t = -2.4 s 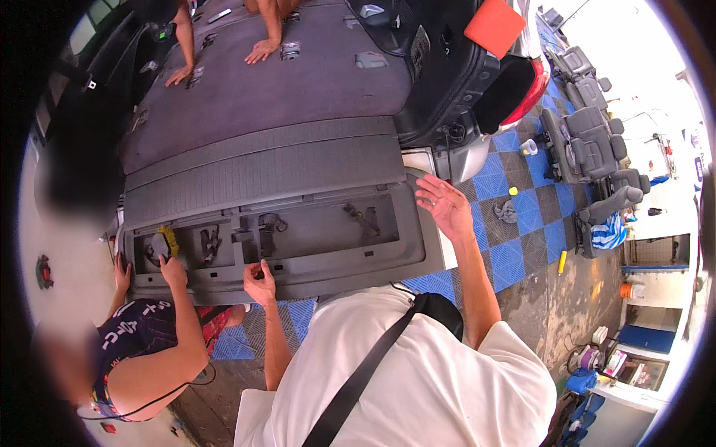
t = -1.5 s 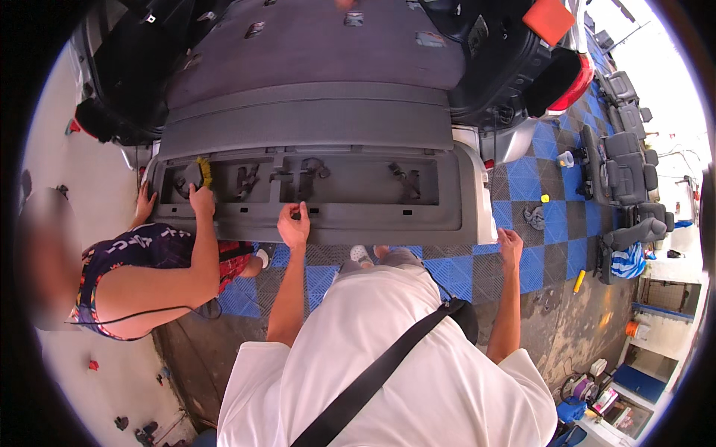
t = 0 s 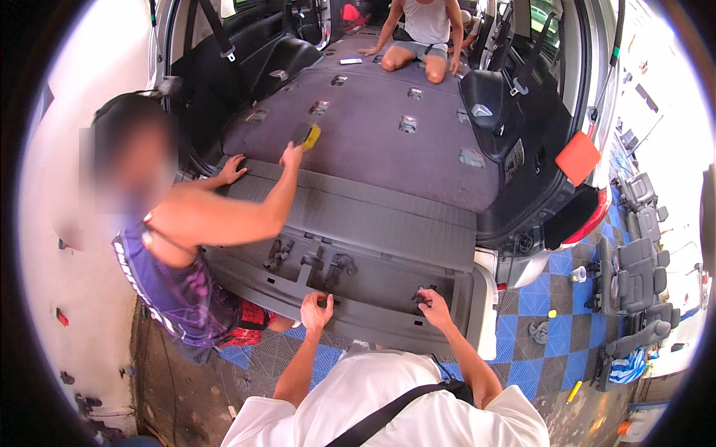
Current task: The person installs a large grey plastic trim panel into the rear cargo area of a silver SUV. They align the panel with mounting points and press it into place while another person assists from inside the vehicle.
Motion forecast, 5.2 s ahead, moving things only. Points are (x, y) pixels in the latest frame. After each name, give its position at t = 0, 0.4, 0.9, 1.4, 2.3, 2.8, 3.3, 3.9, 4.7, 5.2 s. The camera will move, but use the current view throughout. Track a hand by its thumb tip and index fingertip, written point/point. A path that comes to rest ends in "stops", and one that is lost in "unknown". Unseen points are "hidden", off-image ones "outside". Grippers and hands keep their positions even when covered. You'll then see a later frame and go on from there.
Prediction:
left hand: (331, 296)/(323, 298) (331, 295)/(324, 299) (333, 297)/(325, 300) (376, 311)/(366, 305) (387, 311)/(372, 307) (386, 318)/(372, 313) (387, 314)/(375, 309) (384, 306)/(373, 300) stops
right hand: (420, 304)/(420, 293) (416, 313)/(421, 302) (452, 352)/(459, 344) (475, 348)/(483, 338) (461, 334)/(472, 310) (459, 334)/(473, 315) (461, 331)/(474, 312) (461, 323)/(474, 304) stops

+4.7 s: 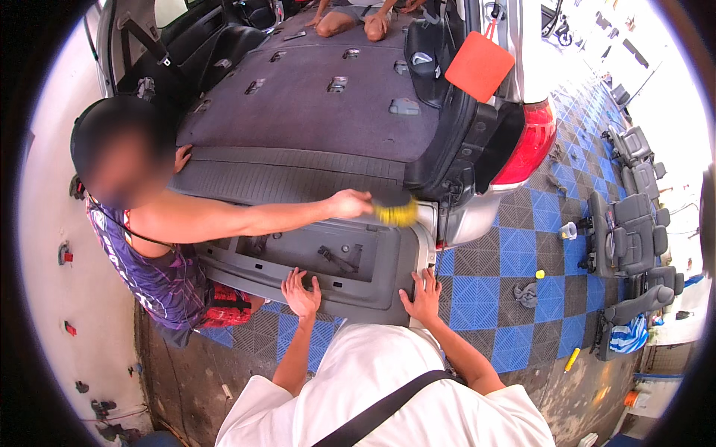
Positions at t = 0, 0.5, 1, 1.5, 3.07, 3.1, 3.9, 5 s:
left hand: (313, 278)/(304, 273) (313, 278)/(304, 272) (315, 279)/(306, 273) (315, 280)/(305, 274) (314, 281)/(296, 265) (314, 282)/(296, 265) (324, 300)/(308, 282) (325, 298)/(309, 282)

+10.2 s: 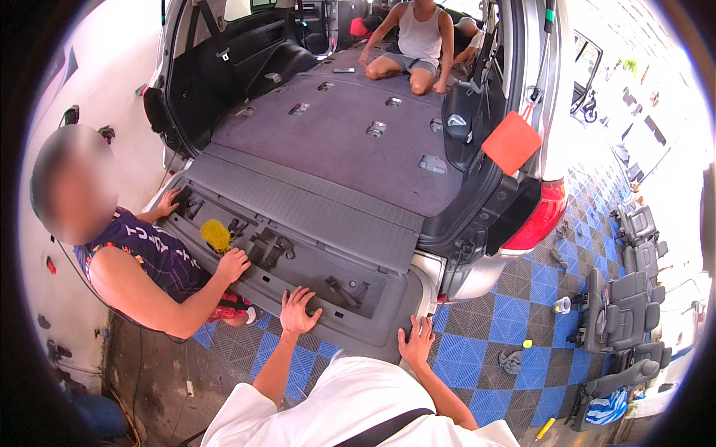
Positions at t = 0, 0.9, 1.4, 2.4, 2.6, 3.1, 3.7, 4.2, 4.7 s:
right hand: (400, 333)/(414, 317) (400, 332)/(414, 317) (401, 332)/(415, 317) (400, 286)/(405, 276) (398, 225)/(398, 219) (386, 203)/(386, 198) (389, 202)/(390, 200) (374, 184)/(375, 184) (362, 177)/(363, 177)

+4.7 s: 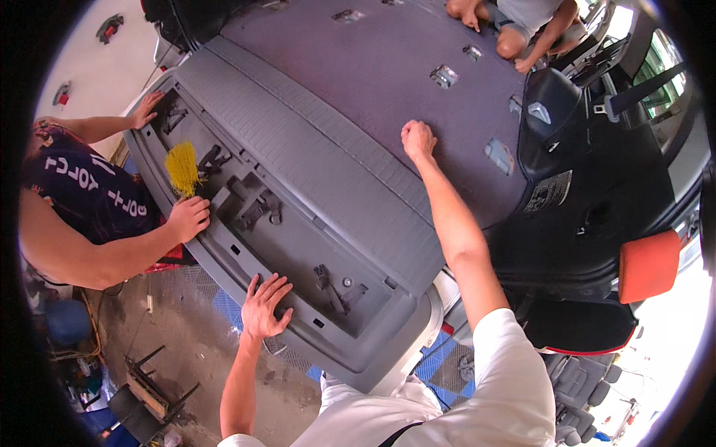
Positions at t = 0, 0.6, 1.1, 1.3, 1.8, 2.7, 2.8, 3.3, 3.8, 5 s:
left hand: (289, 312)/(289, 286) (288, 306)/(288, 281) (291, 296)/(290, 273) (293, 294)/(292, 272) unknown
right hand: (404, 131)/(405, 131) (430, 236)/(417, 233) (444, 331)/(441, 332) (431, 367)/(432, 370) (410, 384)/(414, 379) (420, 344)/(425, 342) (413, 340)/(425, 338) (348, 335)/(377, 313) (344, 336)/(370, 315) (401, 369)/(420, 359)

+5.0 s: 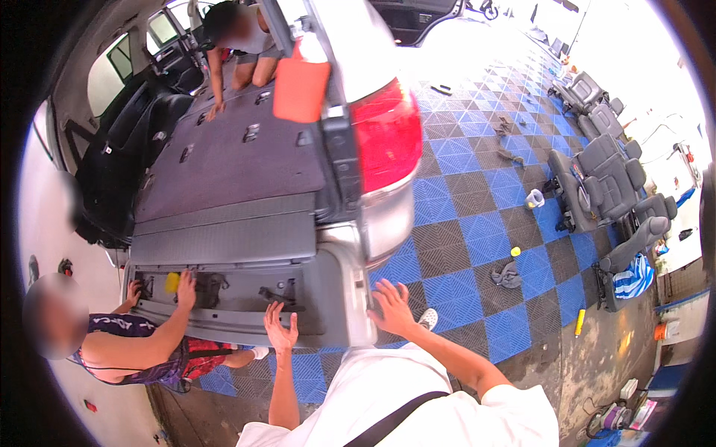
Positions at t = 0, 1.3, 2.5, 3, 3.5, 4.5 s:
left hand: (295, 314)/(282, 304) (421, 224)/(357, 208) (356, 277)/(332, 270) (330, 276)/(311, 276) (325, 277)/(312, 278) (367, 388)/(367, 395)
right hand: (370, 313)/(375, 295) (450, 192)/(451, 179) (392, 147)/(406, 108) (389, 148)/(404, 109) (389, 149)/(401, 110) (386, 149)/(397, 110)

